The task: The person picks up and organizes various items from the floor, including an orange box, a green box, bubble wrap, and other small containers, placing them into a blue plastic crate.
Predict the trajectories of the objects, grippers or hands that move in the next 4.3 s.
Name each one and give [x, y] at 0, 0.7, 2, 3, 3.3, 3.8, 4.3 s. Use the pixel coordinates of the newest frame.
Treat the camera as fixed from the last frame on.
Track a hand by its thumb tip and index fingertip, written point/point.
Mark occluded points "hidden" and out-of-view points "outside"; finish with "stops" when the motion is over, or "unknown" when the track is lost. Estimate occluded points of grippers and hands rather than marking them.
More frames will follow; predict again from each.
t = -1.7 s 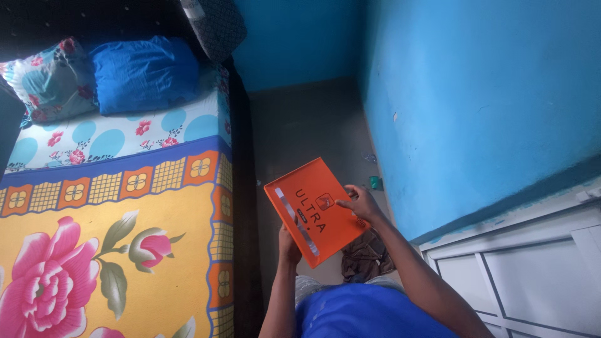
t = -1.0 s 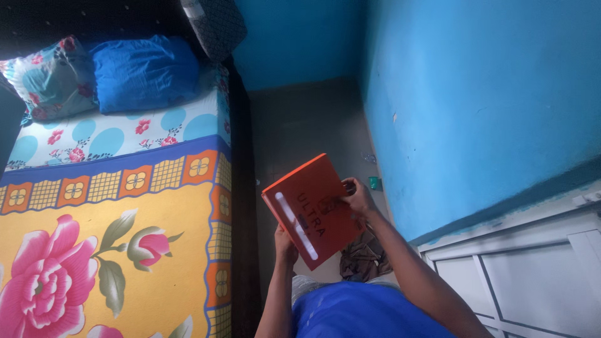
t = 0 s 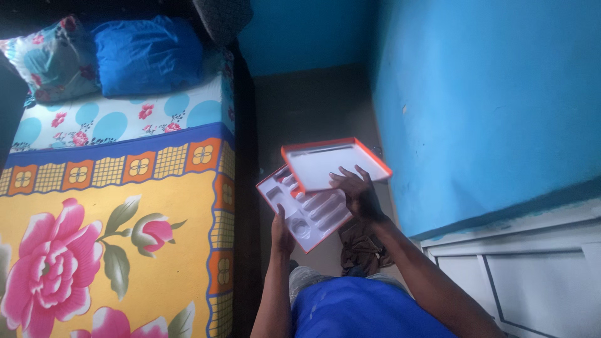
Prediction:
orange ULTRA box lid: [335, 164] hidden [334, 184] [345, 239] [331, 261] [304, 275] [297, 281]
orange box base with white insert: [302, 211] [313, 201] [298, 222] [274, 282] [266, 291] [244, 290] [234, 288]
left hand: [278, 205]/[291, 199] [330, 165]/[315, 173] [282, 209]/[278, 193] [259, 303]/[264, 288] [252, 305]/[268, 290] [252, 311]/[268, 289] [243, 314]/[266, 286]
right hand: [343, 189]/[333, 185] [317, 225]/[309, 211] [336, 215]/[329, 206] [388, 232]/[380, 229] [366, 241]/[360, 235] [321, 240]/[319, 232] [310, 244]/[308, 235]

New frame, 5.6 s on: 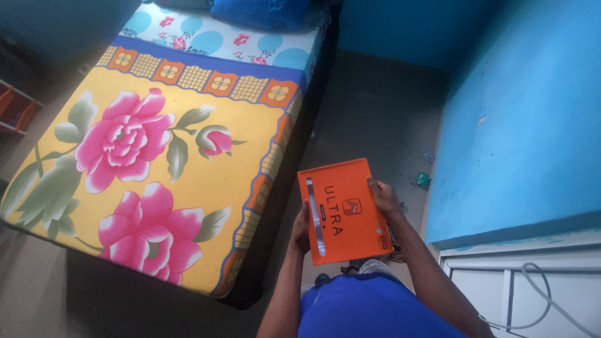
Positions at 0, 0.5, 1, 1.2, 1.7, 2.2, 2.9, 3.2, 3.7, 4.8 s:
orange ULTRA box lid: [344, 211] [367, 219] [374, 189] [372, 193] [352, 237] [306, 295] outside outside outside outside
left hand: [305, 202]/[321, 199] [332, 212]/[343, 213] [330, 212]/[345, 209] [336, 215]/[342, 211] [319, 277]/[333, 273] outside/[298, 326] outside outside outside outside
right hand: [369, 178]/[365, 190] [399, 186]/[391, 191] [410, 188]/[402, 185] [414, 187]/[404, 185] [376, 216]/[372, 220] [322, 245]/[315, 244] outside outside outside outside

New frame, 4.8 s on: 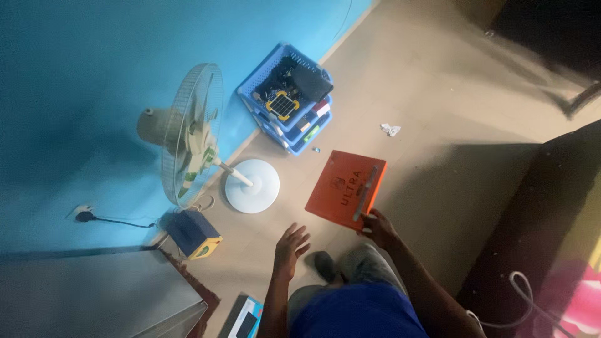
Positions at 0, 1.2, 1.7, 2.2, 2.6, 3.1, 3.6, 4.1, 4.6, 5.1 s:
orange ULTRA box lid: [346, 190] [318, 112] [314, 112] [310, 111] [306, 111] [306, 111] hidden hidden hidden hidden
left hand: [299, 234]/[296, 223] [298, 121]/[307, 130] [298, 122]/[307, 132] [299, 131]/[306, 138] [301, 142]/[310, 148] [311, 129]/[318, 135] [390, 101]/[396, 106] [467, 85]/[470, 90] [525, 39]/[522, 45] [552, 1]/[551, 9]
right hand: [363, 211]/[361, 212] [317, 134]/[320, 135] [307, 127]/[310, 129] [322, 137]/[318, 139] [343, 136]/[340, 137] [378, 165]/[376, 162] [456, 144]/[451, 143] [511, 140]/[504, 138] [567, 104]/[559, 102] [600, 57]/[594, 57]

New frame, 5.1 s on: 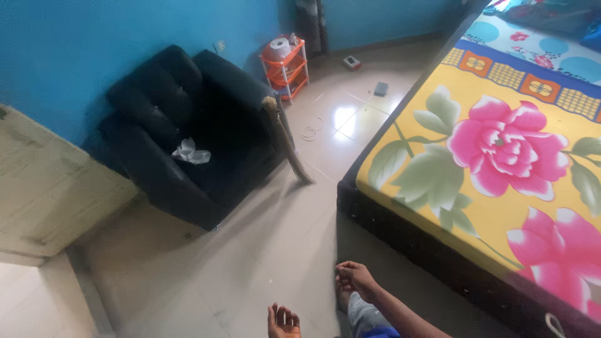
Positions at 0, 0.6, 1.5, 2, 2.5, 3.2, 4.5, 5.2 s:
left hand: [266, 302]/[273, 300] [265, 181]/[268, 181] [274, 80]/[277, 83] [290, 58]/[292, 60] [321, 27]/[324, 29] [328, 11]/[331, 14] [343, 60]/[342, 61] [346, 69]/[346, 63]
right hand: [341, 267]/[338, 269] [321, 163]/[318, 165] [325, 86]/[322, 92] [342, 66]/[340, 68] [367, 40]/[366, 42] [361, 23]/[361, 26] [360, 60]/[360, 63] [356, 67]/[359, 70]

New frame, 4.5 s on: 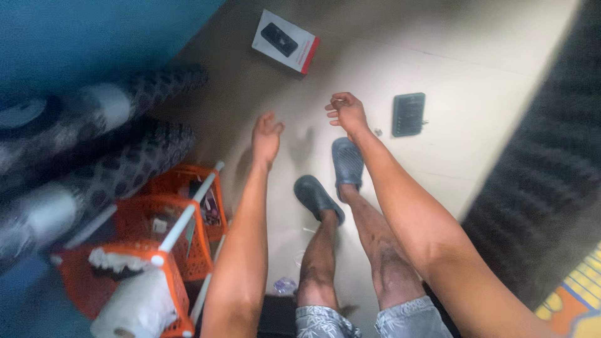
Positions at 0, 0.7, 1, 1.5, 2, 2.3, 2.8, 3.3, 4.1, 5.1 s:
white and red power bank box: [285, 42] [290, 47] [318, 91] [403, 260] outside outside hidden hidden hidden hidden
left hand: [281, 126]/[271, 114] [272, 66]/[261, 45] [294, 120]/[283, 109] [346, 282]/[325, 235] outside outside unknown
right hand: [332, 100]/[332, 96] [310, 80]/[317, 64] [344, 99]/[351, 84] [450, 228]/[444, 199] outside outside unknown

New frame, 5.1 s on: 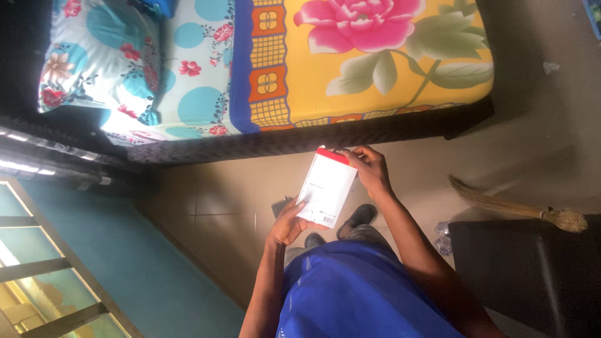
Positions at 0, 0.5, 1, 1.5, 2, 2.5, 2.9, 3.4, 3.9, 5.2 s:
white and red power bank box: [326, 187] [360, 146] [429, 120] [488, 101] [530, 51] [580, 30] outside outside outside outside
left hand: [303, 203]/[315, 191] [361, 184]/[354, 158] [411, 138]/[408, 127] [472, 113]/[468, 106] [516, 51]/[512, 50] [571, 26]/[570, 18] outside outside outside outside
right hand: [345, 153]/[347, 159] [357, 159]/[361, 146] [444, 124]/[435, 114] [498, 125]/[492, 118] [536, 73]/[525, 74] [572, 56]/[564, 57] outside outside outside outside

